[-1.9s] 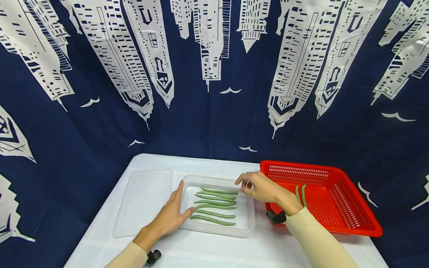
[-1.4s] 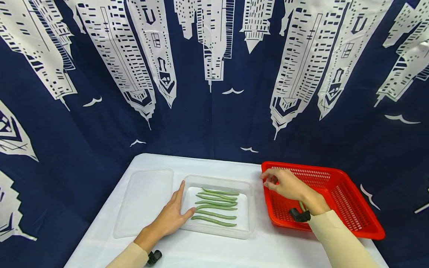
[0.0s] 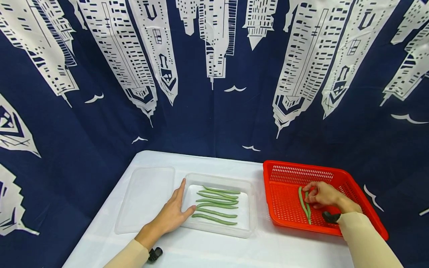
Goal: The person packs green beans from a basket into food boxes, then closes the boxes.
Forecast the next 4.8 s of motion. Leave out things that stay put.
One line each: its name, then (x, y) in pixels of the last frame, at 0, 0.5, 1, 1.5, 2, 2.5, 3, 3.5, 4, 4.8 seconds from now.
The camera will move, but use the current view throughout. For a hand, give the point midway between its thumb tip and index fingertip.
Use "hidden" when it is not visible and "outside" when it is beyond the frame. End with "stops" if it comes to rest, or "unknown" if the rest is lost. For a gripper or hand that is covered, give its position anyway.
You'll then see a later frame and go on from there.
green bean: (308, 205) (310, 204) (311, 201) (304, 196) (296, 191) (287, 189) (277, 188) (267, 188) (254, 191) (224, 201)
right hand: (310, 197) (312, 197) (312, 193) (305, 188) (297, 185) (289, 183) (279, 184) (268, 185) (256, 189) (229, 201)

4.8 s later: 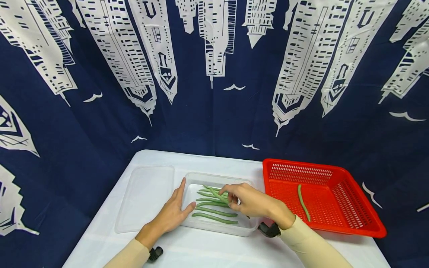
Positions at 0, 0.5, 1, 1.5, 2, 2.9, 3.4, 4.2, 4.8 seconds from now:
green bean: (225, 199) (218, 213) (215, 218) stops
green bean: (302, 203) (302, 203) (302, 203) (302, 203) (302, 203) (302, 203) (302, 203) (302, 203) (312, 198)
right hand: (230, 200) (220, 210) (219, 216) (219, 217) (220, 216) (239, 200) (262, 188) (297, 184) (301, 196)

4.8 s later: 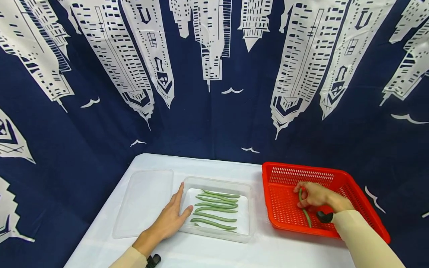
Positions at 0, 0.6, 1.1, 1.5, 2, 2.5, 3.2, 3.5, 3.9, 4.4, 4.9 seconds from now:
green bean: (304, 208) (304, 209) (303, 207) (301, 202) (294, 200) (289, 197) (276, 198) (266, 198) (257, 201) (243, 205) (228, 207)
right hand: (302, 200) (305, 203) (305, 199) (303, 194) (295, 190) (290, 187) (278, 187) (270, 188) (263, 189) (251, 191) (238, 192)

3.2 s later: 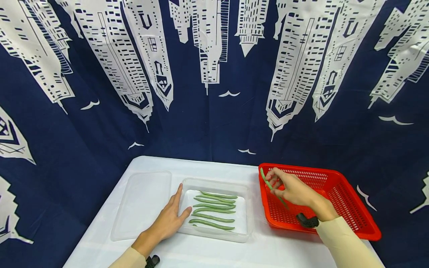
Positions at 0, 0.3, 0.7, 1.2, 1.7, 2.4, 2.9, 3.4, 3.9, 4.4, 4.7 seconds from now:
green bean: (273, 190) (265, 190) (258, 191) (245, 194) (232, 196) (215, 203) (211, 206) (211, 207) (207, 214) stops
right hand: (274, 187) (267, 188) (260, 188) (248, 191) (236, 192) (222, 202) (220, 208) (218, 208) (219, 206) (218, 206) (215, 206)

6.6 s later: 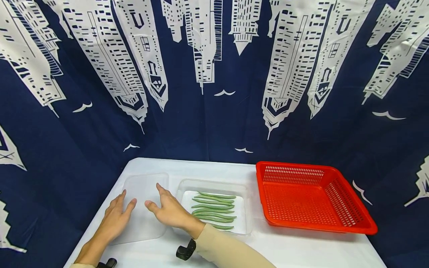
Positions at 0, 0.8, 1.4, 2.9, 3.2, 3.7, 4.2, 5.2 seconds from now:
translucent plastic box lid: (140, 207) (141, 206) (138, 192) (170, 153) (176, 153) (188, 158) (190, 169) (198, 180)
left hand: (134, 193) (136, 195) (125, 182) (150, 157) (155, 158) (164, 163) (169, 170) (178, 182)
right hand: (156, 192) (157, 196) (159, 183) (207, 153) (213, 153) (224, 153) (226, 161) (224, 176)

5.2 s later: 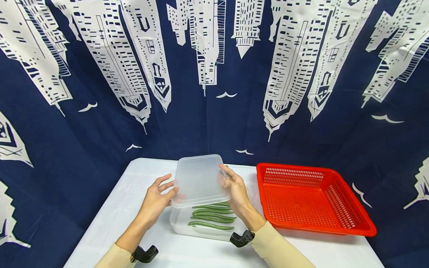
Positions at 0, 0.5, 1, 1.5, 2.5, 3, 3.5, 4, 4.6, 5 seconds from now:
translucent plastic box lid: (200, 180) (193, 173) (191, 173) (199, 189) (213, 202) (213, 202) (213, 203) stops
left hand: (180, 182) (179, 181) (182, 182) (164, 182) (179, 205) (179, 205) (180, 206) (180, 209) (181, 207) (201, 193)
right hand: (225, 176) (225, 177) (219, 186) (238, 192) (256, 201) (255, 206) (256, 207) (256, 209) (252, 205) (241, 191)

